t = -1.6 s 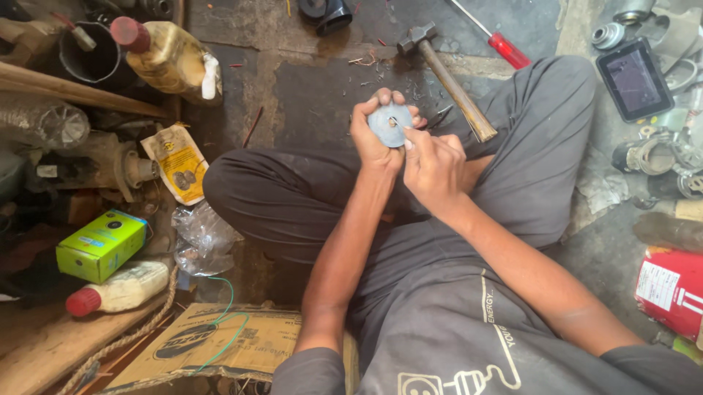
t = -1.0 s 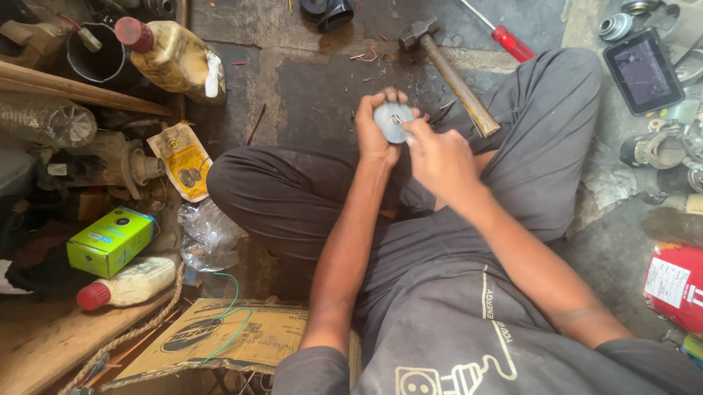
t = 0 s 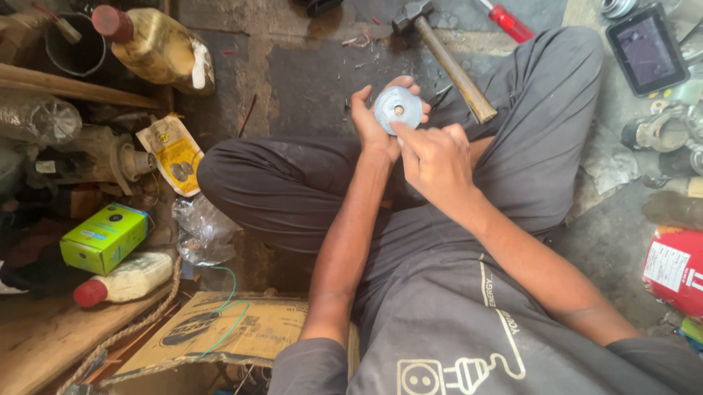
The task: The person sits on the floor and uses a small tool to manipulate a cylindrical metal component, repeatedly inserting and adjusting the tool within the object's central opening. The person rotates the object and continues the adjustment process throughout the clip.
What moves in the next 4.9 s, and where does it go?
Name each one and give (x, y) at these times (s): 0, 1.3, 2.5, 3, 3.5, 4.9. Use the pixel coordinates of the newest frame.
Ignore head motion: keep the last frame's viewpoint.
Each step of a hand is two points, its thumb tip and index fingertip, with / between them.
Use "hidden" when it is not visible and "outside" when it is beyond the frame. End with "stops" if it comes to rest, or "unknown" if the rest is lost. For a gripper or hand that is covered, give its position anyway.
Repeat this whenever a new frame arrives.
round silver metal disc component: (398, 110) (397, 111) (391, 90) (396, 92) (394, 94) (390, 93)
small thin metal tool: (400, 139) (419, 118) (412, 97) stops
left hand: (366, 87)/(407, 79) (386, 89)/(407, 95) (398, 97)/(387, 71) (404, 99)/(383, 77) stops
right hand: (405, 142)/(395, 130) (420, 119)/(415, 105) (414, 100)/(410, 92) stops

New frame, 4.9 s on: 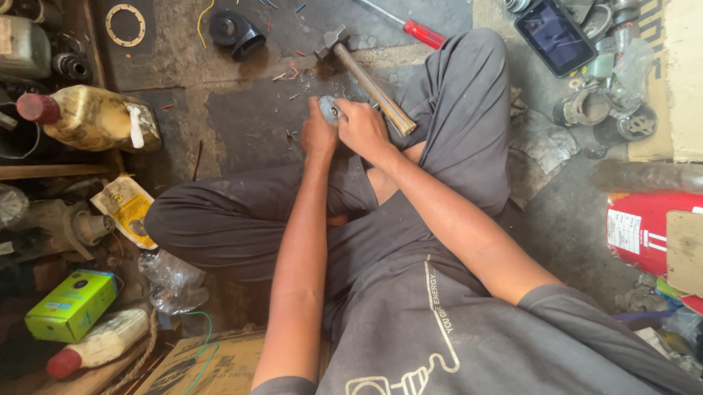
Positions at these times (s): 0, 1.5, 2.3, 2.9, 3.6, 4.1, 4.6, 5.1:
left hand: (340, 116)/(317, 99) (342, 113)/(318, 98) (322, 94)/(318, 94) (305, 86)/(309, 96) (287, 92)/(303, 99) (308, 87)/(325, 86) (310, 89)/(321, 83) (329, 93)/(320, 93)
right hand: (343, 111)/(335, 102) (343, 109)/(337, 100) (337, 105)/(341, 89) (329, 116)/(326, 101) (335, 107)/(328, 98) (339, 96)/(330, 93) (351, 89)/(337, 98) (342, 101)/(335, 97)

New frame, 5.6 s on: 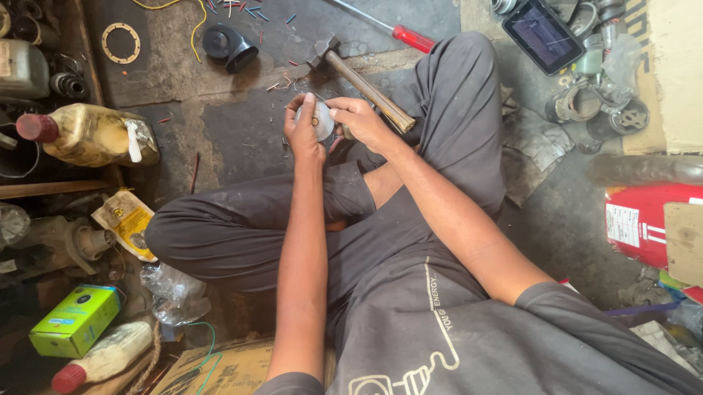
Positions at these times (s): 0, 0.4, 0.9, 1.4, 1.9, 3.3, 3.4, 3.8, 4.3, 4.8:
left hand: (310, 97)/(305, 98) (324, 99)/(318, 95) (323, 105)/(316, 100) (319, 108)/(315, 98) (306, 105)/(302, 93) (295, 100)/(310, 97) stops
right hand: (331, 113)/(321, 109) (333, 113)/(326, 100) (333, 118)/(326, 100) (333, 116)/(326, 100) (335, 116)/(334, 83) (344, 124)/(336, 113) (344, 122)/(337, 113) (345, 121)/(336, 111) stops

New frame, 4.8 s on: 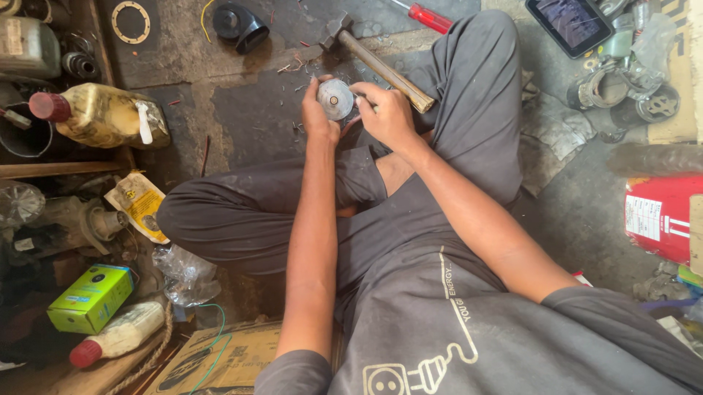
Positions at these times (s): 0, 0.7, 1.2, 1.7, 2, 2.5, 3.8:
left hand: (312, 83)/(326, 81) (317, 81)/(330, 80) (308, 78)/(331, 79) (292, 79)/(334, 79) (290, 79)/(333, 78) stops
right hand: (361, 99)/(354, 86) (357, 100)/(350, 87) (357, 100)/(350, 87) (357, 102)/(349, 88) (351, 109)/(343, 99) stops

